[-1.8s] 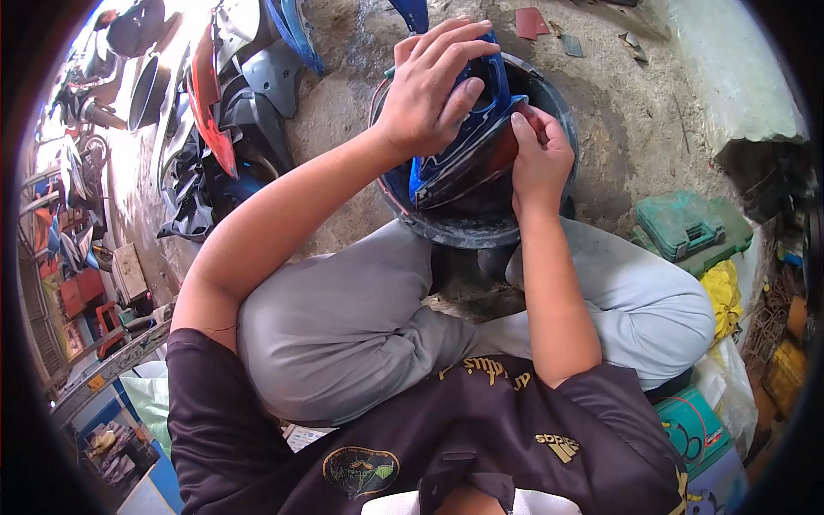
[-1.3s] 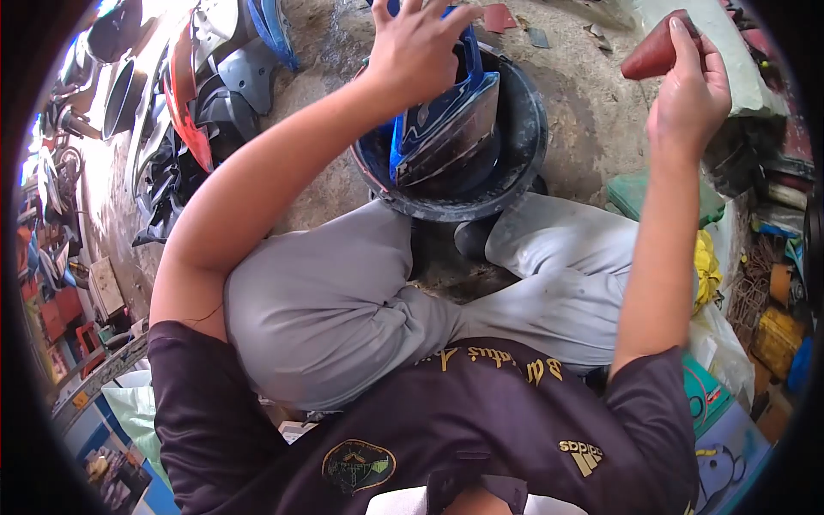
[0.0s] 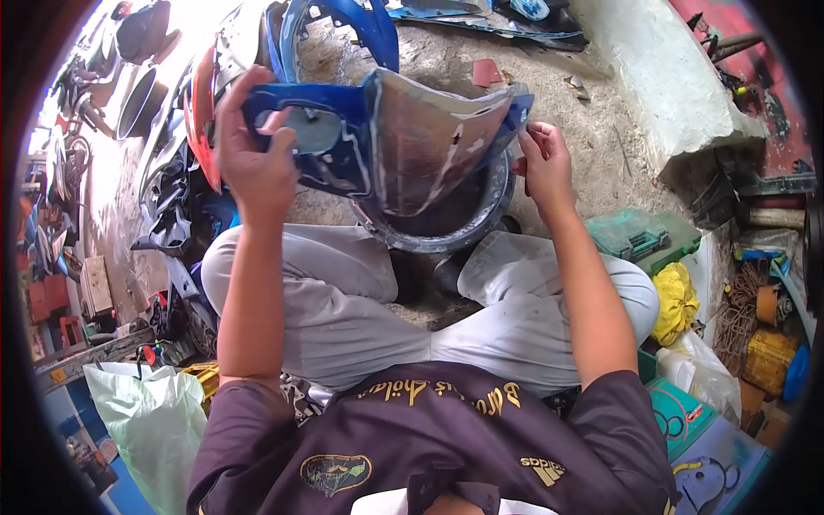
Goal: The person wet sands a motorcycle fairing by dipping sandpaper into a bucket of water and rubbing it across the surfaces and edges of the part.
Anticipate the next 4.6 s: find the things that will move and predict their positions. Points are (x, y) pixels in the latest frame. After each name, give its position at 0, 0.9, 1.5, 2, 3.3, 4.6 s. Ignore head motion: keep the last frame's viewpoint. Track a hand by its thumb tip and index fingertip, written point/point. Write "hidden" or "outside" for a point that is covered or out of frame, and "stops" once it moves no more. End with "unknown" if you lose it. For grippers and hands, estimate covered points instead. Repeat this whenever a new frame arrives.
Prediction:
blue motorcycle fairing with scuffed visor: (406, 139) (433, 169) (440, 170) (450, 151) (483, 160) (460, 149)
folded red and grey sandpaper: (530, 144) (501, 133) (512, 134) (580, 155) (585, 170) hidden
left hand: (285, 129)/(263, 68) (331, 136)/(315, 113) (435, 159)/(435, 134) (424, 95)/(397, 78) (443, 112)/(441, 117) (472, 167)/(462, 121)
right hand: (517, 132)/(525, 126) (479, 137)/(487, 113) (484, 134)/(490, 109) (578, 100)/(579, 94) (586, 102)/(587, 105) (493, 160)/(477, 140)

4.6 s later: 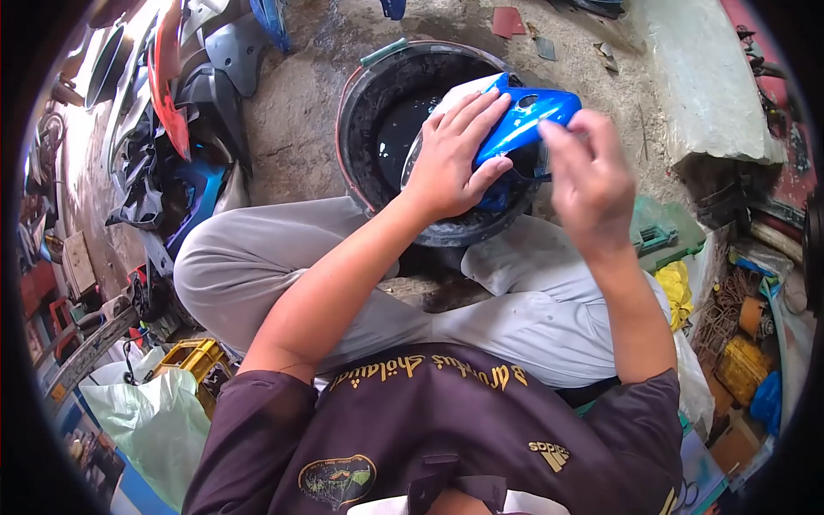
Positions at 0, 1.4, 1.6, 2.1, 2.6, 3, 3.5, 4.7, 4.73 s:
blue motorcycle fairing with scuffed visor: (500, 135) (513, 134) (515, 132) (518, 132) (515, 132) (506, 130) (516, 140) stops
left hand: (513, 164)/(505, 97) (516, 170)/(519, 114) (517, 169)/(520, 113) (516, 167)/(519, 113) (517, 170)/(519, 115) (531, 181)/(538, 128) (533, 187)/(527, 121) (524, 192)/(507, 126) (525, 193)/(508, 126)
right hand: (542, 161)/(530, 135) (564, 153)/(560, 132) (562, 153)/(557, 133) (562, 152)/(558, 132) (562, 153)/(557, 132) (563, 154)/(563, 141) (564, 174)/(561, 162) (563, 172)/(561, 157) (568, 170)/(566, 155)

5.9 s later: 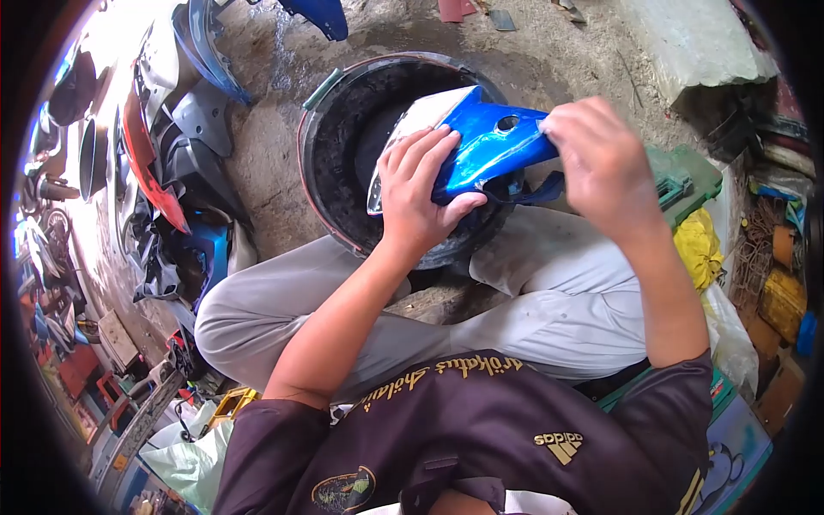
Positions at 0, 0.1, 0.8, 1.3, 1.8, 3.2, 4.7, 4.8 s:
folded red and grey sandpaper: hidden hidden hidden hidden hidden (533, 125) (479, 180) (485, 177)
left hand: (491, 203)/(453, 135) (493, 201)/(453, 134) (494, 200)/(455, 133) (492, 196)/(455, 132) (476, 201)/(469, 130) (490, 179)/(465, 124) (429, 142)/(429, 105) (422, 134)/(420, 104)
right hand: (542, 159)/(534, 145) (528, 173)/(518, 159) (536, 166)/(532, 150) (493, 200)/(489, 188) (520, 174)/(513, 158) (543, 138)/(533, 122) (505, 191)/(490, 178) (512, 188)/(495, 176)

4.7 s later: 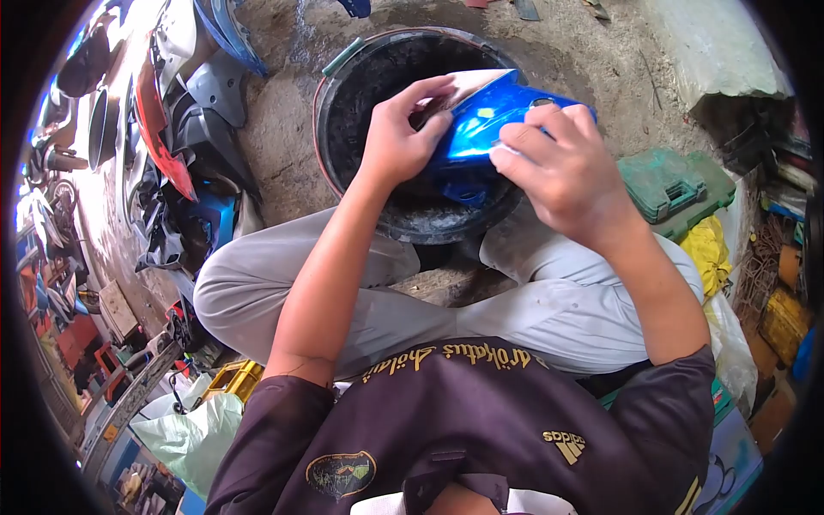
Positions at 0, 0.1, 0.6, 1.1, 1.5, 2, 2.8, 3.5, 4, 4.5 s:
blue motorcycle fairing with scuffed visor: (483, 122) (482, 121) (483, 124) (478, 108) (473, 110) (428, 65) (506, 109) (528, 97) (519, 113) (519, 112)
folded red and grey sandpaper: (500, 154) (506, 151) (509, 142) (512, 134) (523, 114) (568, 96) (545, 84) (506, 121) hidden hidden
left hand: (450, 116)/(451, 80) (442, 108)/(442, 79) (441, 100)/(428, 83) (425, 159)/(400, 82) (430, 154)/(411, 80) (395, 81)/(367, 60) (490, 160)/(444, 85) (481, 160)/(453, 86) (485, 164)/(455, 88) (488, 165)/(456, 89)
right hand: (526, 168)/(511, 153) (533, 165)/(516, 151) (509, 187)/(496, 166) (524, 144)/(513, 133) (534, 124)/(522, 113) (571, 102)/(563, 85) (547, 113)/(536, 87) (536, 132)/(524, 106) (558, 108)/(546, 78) (568, 102)/(554, 73)

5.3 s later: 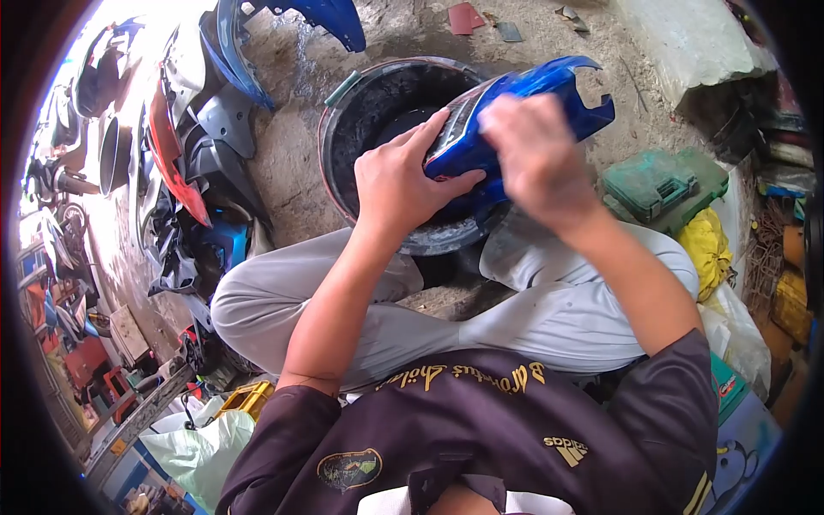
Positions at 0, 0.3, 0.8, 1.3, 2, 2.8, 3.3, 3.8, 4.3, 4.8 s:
blue motorcycle fairing with scuffed visor: (489, 126) (490, 127) (498, 125) (505, 128) (497, 124) (495, 122) (486, 121) (502, 123) (493, 117) (502, 114)
folded red and grey sandpaper: hidden hidden (523, 97) (548, 86) (517, 103) (518, 108) (500, 131) (539, 97) (508, 133) (500, 138)
right hand: (508, 135)/(493, 118) (512, 137)/(500, 119) (540, 119)/(526, 98) (549, 113)/(534, 95) (524, 134)/(512, 109) (540, 116)/(527, 95) (527, 134)/(506, 119) (549, 118)/(526, 98) (539, 134)/(515, 117) (540, 134)/(515, 118)

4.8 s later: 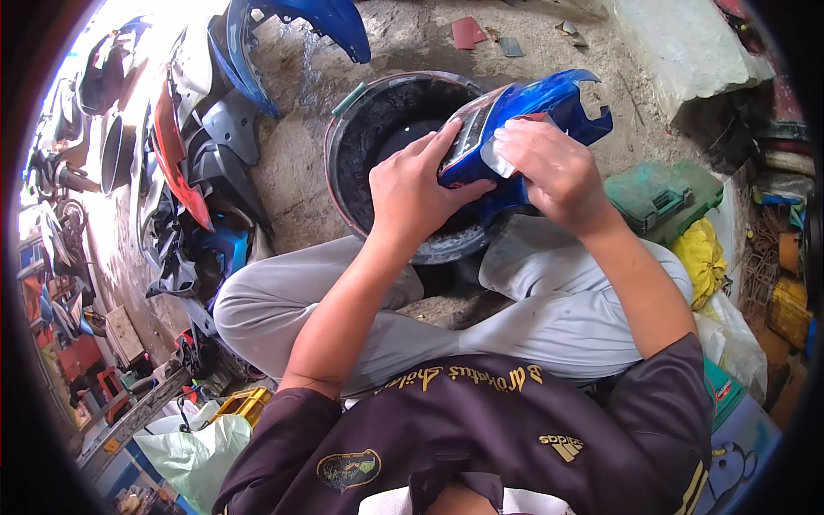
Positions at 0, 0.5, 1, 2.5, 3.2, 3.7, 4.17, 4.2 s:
blue motorcycle fairing with scuffed visor: (505, 129) (502, 137) (514, 141) (508, 142) (516, 139) stops
folded red and grey sandpaper: (502, 152) (524, 128) (555, 111) (537, 139) (547, 174) (524, 173) (533, 170) (517, 179)
left hand: (490, 186)/(459, 119) (492, 186)/(461, 122) (495, 190)/(464, 126) (501, 212)/(514, 160) (503, 200)/(501, 143) stops
right hand: (540, 148)/(517, 133) (545, 136)/(523, 118) (563, 123)/(547, 103) (561, 140)/(545, 125) (564, 178)/(556, 164) (547, 177)/(542, 166) (556, 174)/(545, 161) (542, 181)/(530, 169)

